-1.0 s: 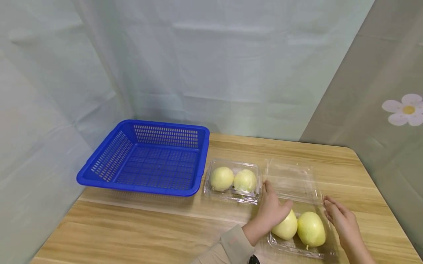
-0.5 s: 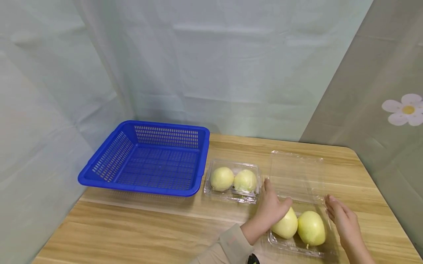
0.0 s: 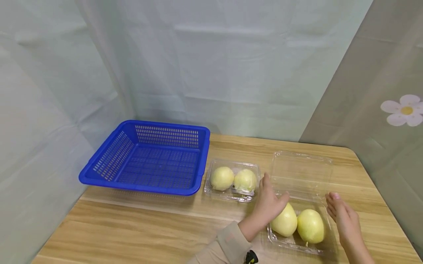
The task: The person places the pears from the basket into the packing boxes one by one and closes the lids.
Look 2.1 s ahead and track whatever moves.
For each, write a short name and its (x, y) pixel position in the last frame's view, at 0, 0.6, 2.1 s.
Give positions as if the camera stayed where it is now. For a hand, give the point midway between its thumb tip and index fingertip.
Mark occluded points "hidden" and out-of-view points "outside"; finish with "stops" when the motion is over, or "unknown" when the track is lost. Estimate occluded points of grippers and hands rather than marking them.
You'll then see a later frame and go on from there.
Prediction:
clear plastic clamshell box with two pears: (299, 213) (300, 214) (302, 223)
left hand: (270, 183) (271, 181) (274, 205)
right hand: (328, 194) (331, 192) (350, 214)

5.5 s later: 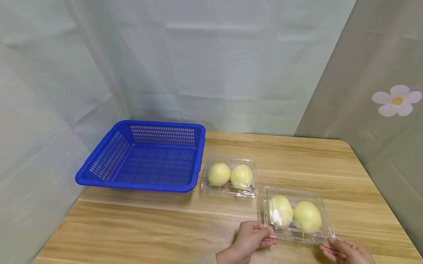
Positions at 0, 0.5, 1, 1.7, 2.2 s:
clear plastic clamshell box with two pears: (297, 215) (297, 214) (296, 202) (292, 191) (292, 189)
left hand: (267, 233) (267, 232) (267, 219) (264, 204) (263, 204)

